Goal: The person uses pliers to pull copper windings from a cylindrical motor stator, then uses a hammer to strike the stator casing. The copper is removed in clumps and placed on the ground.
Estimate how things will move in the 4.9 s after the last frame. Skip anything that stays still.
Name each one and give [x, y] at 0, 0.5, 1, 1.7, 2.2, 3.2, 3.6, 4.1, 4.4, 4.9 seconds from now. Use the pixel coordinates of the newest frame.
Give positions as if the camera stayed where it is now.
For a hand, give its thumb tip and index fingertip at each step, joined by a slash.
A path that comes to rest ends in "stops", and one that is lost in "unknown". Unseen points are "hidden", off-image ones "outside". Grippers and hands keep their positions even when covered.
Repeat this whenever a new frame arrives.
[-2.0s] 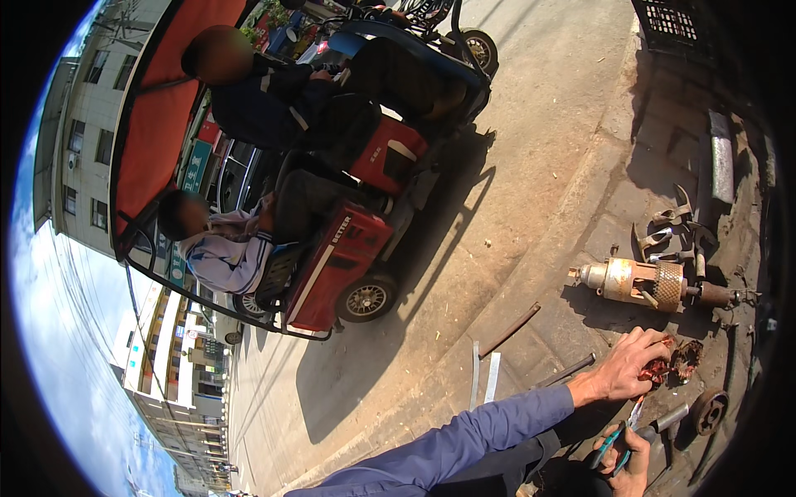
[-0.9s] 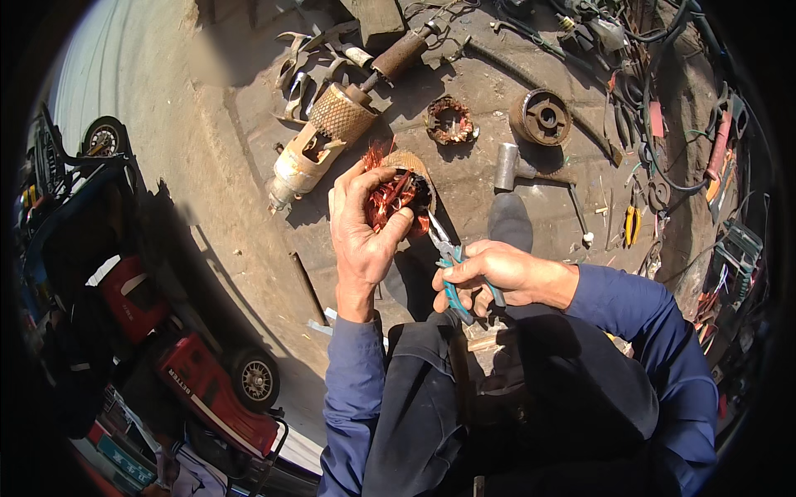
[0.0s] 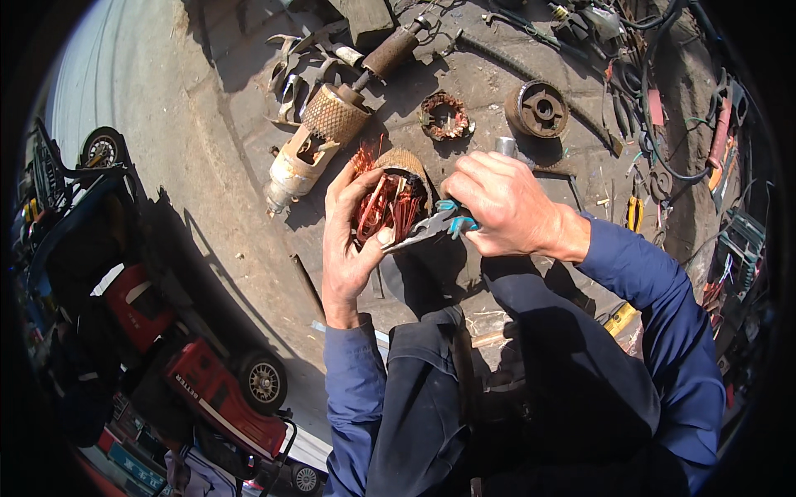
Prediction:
teal-handled needle-nose pliers: [440, 221] [430, 206] [448, 262] [443, 249] [452, 235] [427, 248] [424, 240] [429, 240] [436, 241] [438, 232]
tangled bundle of copper windings: [388, 205] [381, 204] [356, 196] [373, 190] [384, 182] [364, 199] [363, 200] [363, 197] [371, 200] [376, 189]
left hand: [395, 231]/[373, 173] [400, 224]/[358, 170] [379, 214]/[348, 169] [391, 215]/[360, 164] [397, 204]/[364, 152] [386, 211]/[353, 164] [384, 214]/[352, 169] [382, 212]/[351, 167] [393, 213]/[362, 169] [397, 203]/[367, 164]
right hand: [470, 215]/[460, 194] [465, 210]/[456, 189] [453, 286]/[452, 295] [444, 260]/[437, 277] [459, 231]/[450, 247] [430, 259]/[426, 279] [432, 251]/[435, 267] [424, 249]/[415, 267] [429, 270]/[433, 276] [439, 259]/[447, 265]

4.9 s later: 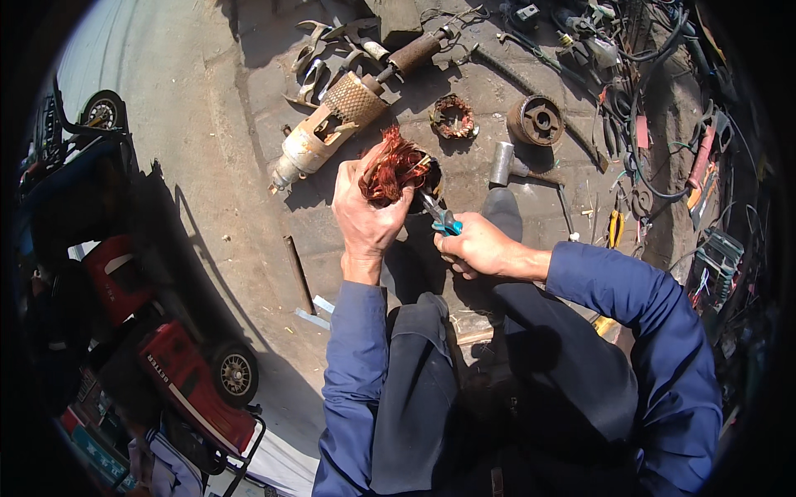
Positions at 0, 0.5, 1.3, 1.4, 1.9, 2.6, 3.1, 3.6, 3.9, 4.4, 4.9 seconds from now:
teal-handled needle-nose pliers: [442, 219] [436, 212] [426, 214] [423, 212] [418, 216] [436, 249] [430, 227] [434, 223] [430, 220] [461, 182] [482, 183]
tangled bundle of copper windings: [392, 170] [389, 162] [382, 163] [379, 161] [368, 161] [368, 167] [365, 169] [370, 173] [370, 166] [374, 170] [382, 170]
left hand: [409, 186]/[387, 145] [407, 177]/[387, 145] [401, 172]/[372, 143] [397, 170]/[376, 145] [381, 168]/[365, 145] [374, 173]/[360, 151] [369, 174]/[352, 151] [381, 175]/[361, 149] [377, 169]/[363, 146] [387, 171]/[350, 146] [404, 189]/[359, 144]
right hand: [440, 244]/[447, 250] [437, 233]/[438, 227] [426, 232]/[430, 216] [422, 239]/[425, 227] [420, 231]/[427, 218] [437, 271]/[431, 276] [424, 240]/[415, 253] [426, 240]/[431, 251] [436, 235]/[443, 224] [492, 191]/[491, 173] [512, 193]/[511, 180]

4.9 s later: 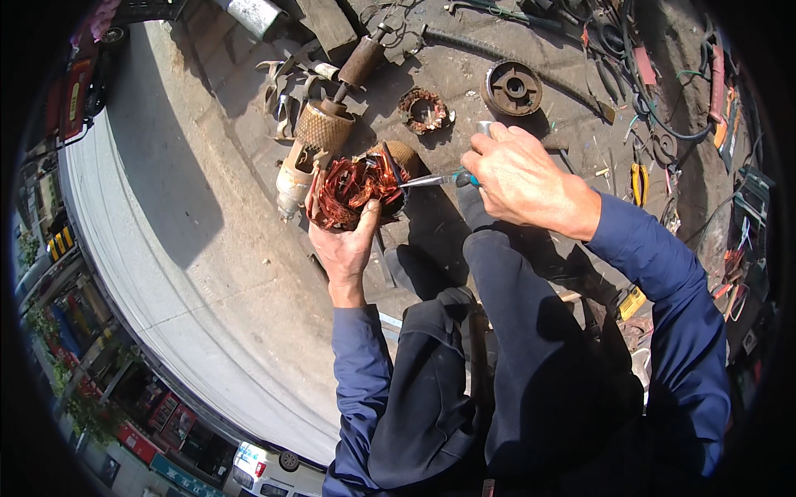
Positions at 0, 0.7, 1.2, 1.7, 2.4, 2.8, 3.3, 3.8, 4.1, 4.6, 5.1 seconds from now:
teal-handled needle-nose pliers: [453, 179] [432, 231] [415, 215] [426, 215] [426, 213] [437, 218] [438, 189] [438, 181] [469, 160] [473, 232] [449, 212]
tangled bundle of copper windings: [354, 190] [353, 187] [355, 188] [366, 184] [364, 185] [362, 187] [366, 186] [380, 177] [385, 176] [374, 176] [360, 177]
left hand: [378, 203]/[328, 172] [370, 195]/[339, 176] [373, 199]/[340, 177] [384, 195]/[344, 172] [386, 193]/[341, 168] [377, 194]/[340, 172] [380, 210]/[339, 180] [400, 202]/[341, 165] [393, 201]/[350, 159] [387, 196]/[348, 145] [351, 171]/[335, 153]
right hand: [488, 181]/[484, 167] [426, 247]/[431, 262] [410, 221]/[409, 241] [429, 231]/[417, 241] [436, 232]/[417, 243] [433, 229]/[441, 222] [476, 188]/[469, 175] [466, 187]/[476, 183] [512, 168]/[511, 159] [498, 251]/[502, 255] [476, 227]/[491, 240]

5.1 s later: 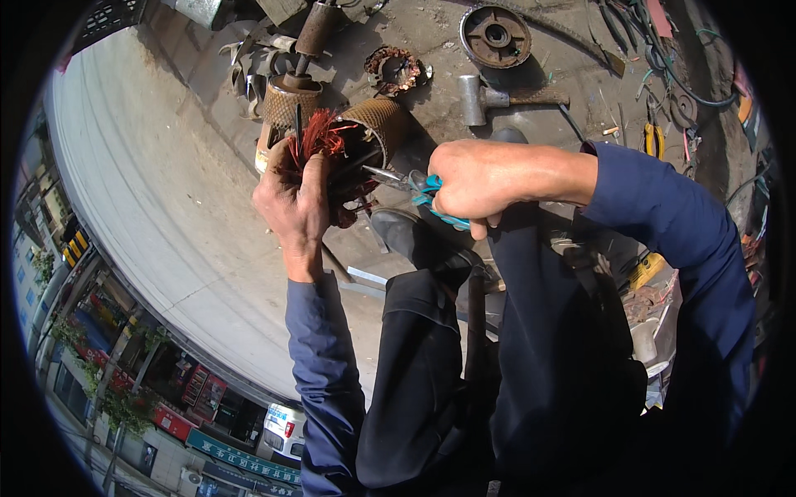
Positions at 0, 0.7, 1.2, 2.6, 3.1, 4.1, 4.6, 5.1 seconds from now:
teal-handled needle-nose pliers: [420, 186] [394, 174] [404, 189] [473, 175] [440, 111] [359, 165] [373, 194] [422, 174]
tangled bundle of copper windings: [323, 155] [332, 154] [328, 150] [357, 131] [330, 157] [330, 180] stops
left hand: [311, 151]/[295, 134] [326, 151]/[311, 132] [324, 151]/[308, 132] [367, 171]/[330, 106] [350, 206]/[356, 179] [379, 205]/[284, 186] [374, 221]/[278, 187] [373, 198]/[281, 180]
right hand: [452, 202]/[470, 217] [412, 189]/[421, 202] [403, 216]/[415, 213] [496, 200]/[493, 192] [458, 149]/[449, 138] [395, 172]/[357, 145] [380, 227]/[373, 206] [415, 213]/[405, 195]

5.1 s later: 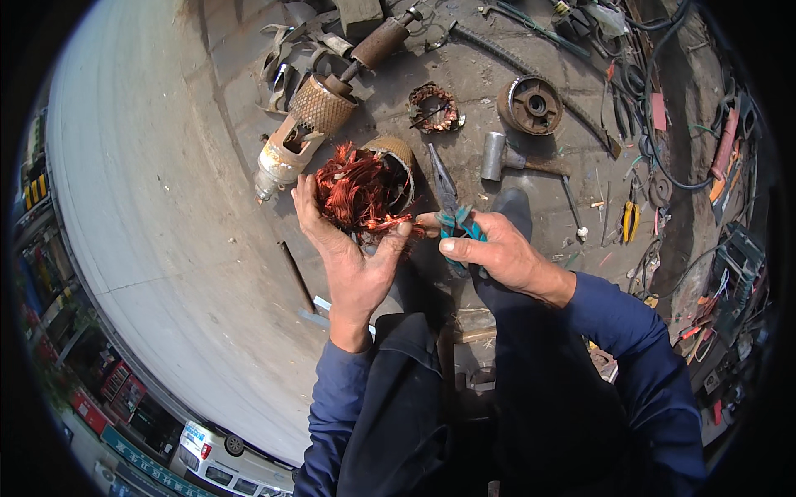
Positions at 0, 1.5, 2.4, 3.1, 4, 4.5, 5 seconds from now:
teal-handled needle-nose pliers: [451, 211] [421, 218] [441, 209] [416, 201] [418, 215] [411, 253] [450, 239]
tangled bundle of copper windings: [359, 191] [358, 188] [367, 205] [346, 197] [341, 194] [343, 199] [350, 197]
left hand: [399, 224]/[307, 179] [386, 218]/[316, 174] [383, 233]/[326, 190] [357, 216]/[297, 175] [354, 220]/[302, 182] [361, 213]/[306, 178] [367, 213]/[310, 176]
right hand: [441, 247]/[426, 229] [427, 243]/[427, 256] [447, 231]/[459, 227] [435, 224]/[441, 204] [428, 243]/[429, 213] [413, 301]/[407, 287] [467, 282]/[461, 281]

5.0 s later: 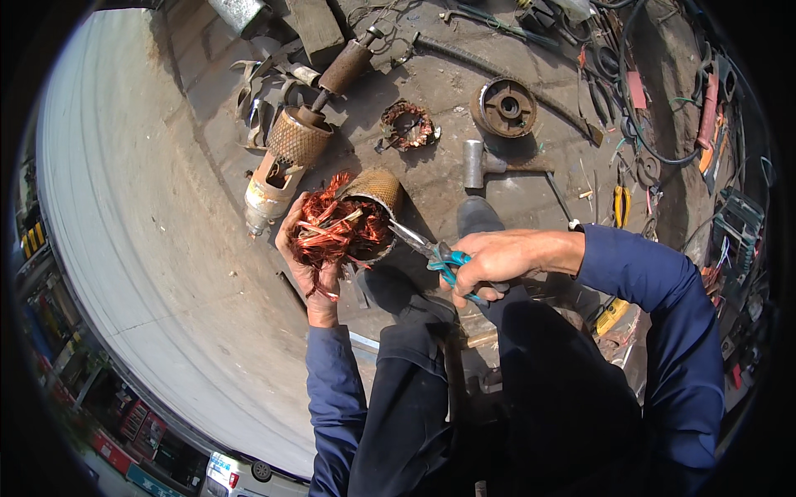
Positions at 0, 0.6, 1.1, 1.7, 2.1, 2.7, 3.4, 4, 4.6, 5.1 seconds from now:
teal-handled needle-nose pliers: [438, 255] [421, 242] [426, 248] [417, 295] [412, 305] [443, 285] [403, 273] [417, 266] [422, 256] [425, 256]
tangled bundle of copper windings: [336, 226] [339, 227] [340, 227] [339, 236] [339, 237] [346, 233] [347, 234] stops
left hand: [354, 240]/[295, 211] [343, 259]/[303, 209] [339, 262]/[307, 206] [343, 260]/[317, 206] [353, 298]/[260, 258] [367, 257]/[304, 210] [362, 258]/[314, 213] [361, 259]/[313, 214] [365, 257]/[310, 223] [366, 261]/[309, 225]
right hand: [459, 295]/[454, 293] [437, 270]/[436, 284] [445, 261]/[444, 247] [441, 337]/[435, 337] [427, 343]/[430, 341] [451, 328]/[457, 337] [402, 282]/[393, 312] [422, 301]/[430, 299] [450, 294]/[451, 287] [439, 288]/[440, 288]

